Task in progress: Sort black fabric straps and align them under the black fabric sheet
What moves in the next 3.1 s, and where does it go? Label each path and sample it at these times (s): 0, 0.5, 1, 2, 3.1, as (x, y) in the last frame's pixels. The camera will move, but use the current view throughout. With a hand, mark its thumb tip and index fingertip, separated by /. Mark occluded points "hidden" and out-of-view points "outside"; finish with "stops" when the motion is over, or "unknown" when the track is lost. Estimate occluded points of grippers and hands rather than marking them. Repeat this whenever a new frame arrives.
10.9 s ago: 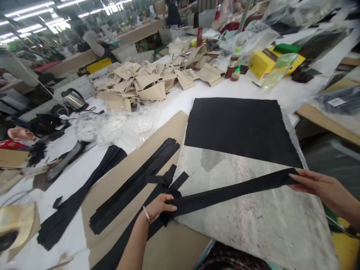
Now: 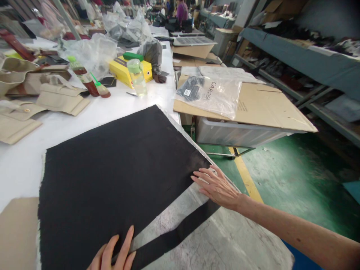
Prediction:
right hand: (201, 187)/(192, 178) (203, 187)/(195, 177) (209, 178)/(202, 166) (167, 225)/(156, 209) (168, 221)/(156, 208)

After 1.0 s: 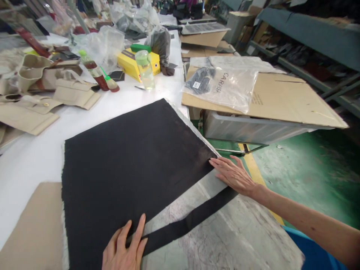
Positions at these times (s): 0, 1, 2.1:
right hand: (217, 173)/(211, 161) (175, 215)/(165, 200) (176, 212)/(165, 199)

